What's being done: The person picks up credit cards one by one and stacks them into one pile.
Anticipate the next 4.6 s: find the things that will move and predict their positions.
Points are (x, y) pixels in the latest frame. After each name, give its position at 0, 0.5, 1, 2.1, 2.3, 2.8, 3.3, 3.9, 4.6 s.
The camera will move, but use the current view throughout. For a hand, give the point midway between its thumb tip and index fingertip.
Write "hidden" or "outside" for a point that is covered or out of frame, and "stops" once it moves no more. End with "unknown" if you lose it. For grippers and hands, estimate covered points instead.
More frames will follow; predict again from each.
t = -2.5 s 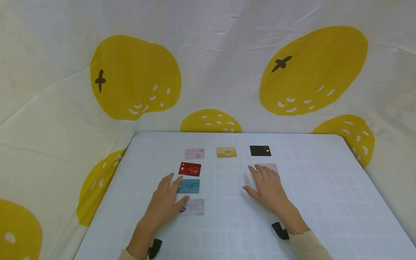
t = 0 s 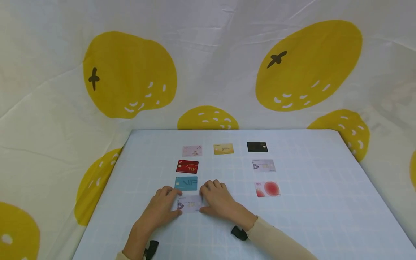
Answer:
lavender credit card: (190, 204) (189, 203) (189, 204) (216, 174) (221, 170) (225, 166) (226, 169) stops
left hand: (180, 206) (180, 206) (179, 202) (203, 172) (209, 169) (215, 164) (216, 167) (216, 167) (213, 166)
right hand: (199, 204) (200, 203) (199, 202) (226, 172) (232, 168) (237, 164) (235, 166) stops

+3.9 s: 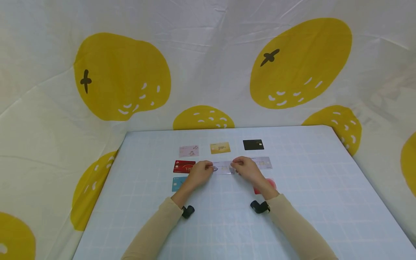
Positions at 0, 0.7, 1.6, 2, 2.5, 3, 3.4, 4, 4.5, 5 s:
left hand: (213, 167) (210, 166) (174, 175) (173, 182) (174, 185) (174, 185) (174, 185) (173, 186) (173, 184) (170, 181)
right hand: (231, 164) (230, 164) (204, 173) (193, 178) (191, 183) (192, 184) (191, 184) (191, 184) (191, 180) (194, 177)

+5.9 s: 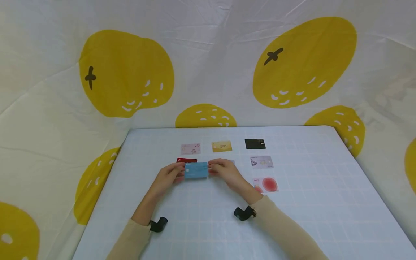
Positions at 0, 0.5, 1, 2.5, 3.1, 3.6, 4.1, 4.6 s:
blue VIP card: (196, 170) (214, 165) (225, 163) stops
left hand: (182, 167) (201, 161) (212, 159) (214, 163) (214, 164) (211, 163) (188, 160) (176, 159)
right hand: (209, 166) (228, 160) (238, 158) (236, 160) (236, 160) (234, 160) (220, 157) (199, 157)

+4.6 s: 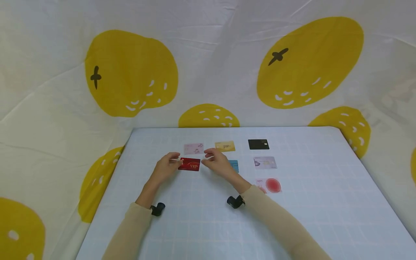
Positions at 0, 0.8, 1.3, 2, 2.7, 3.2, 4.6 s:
dark red VIP card: (189, 164) (189, 164) (189, 164) (189, 164) (190, 163) (195, 162) (228, 163)
left hand: (179, 159) (178, 163) (178, 164) (178, 163) (178, 162) (183, 161) (216, 160)
right hand: (202, 157) (197, 164) (197, 165) (197, 163) (198, 160) (206, 156) (240, 157)

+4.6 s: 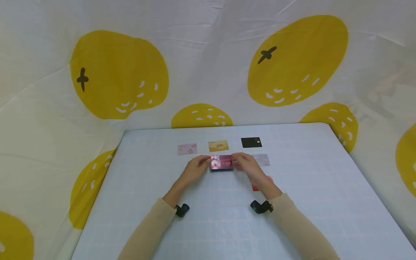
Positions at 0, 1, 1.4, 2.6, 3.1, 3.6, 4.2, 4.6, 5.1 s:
left hand: (209, 160) (211, 163) (211, 163) (211, 164) (207, 162) (191, 158) (176, 150) stops
right hand: (233, 156) (230, 159) (230, 159) (231, 160) (231, 159) (221, 153) (199, 146) (192, 146) (194, 148)

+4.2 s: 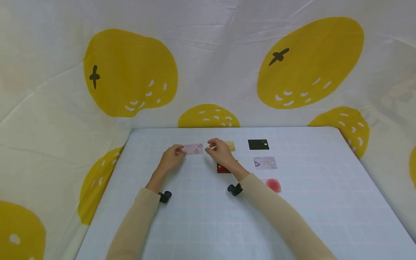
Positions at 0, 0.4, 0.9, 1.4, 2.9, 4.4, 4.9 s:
pink floral credit card: (193, 149) (193, 149) (194, 148) (194, 149) (194, 148) (226, 162) (228, 165)
left hand: (183, 150) (182, 148) (183, 149) (183, 150) (182, 146) (213, 161) (217, 162)
right hand: (206, 146) (199, 146) (201, 148) (200, 148) (202, 144) (237, 158) (238, 161)

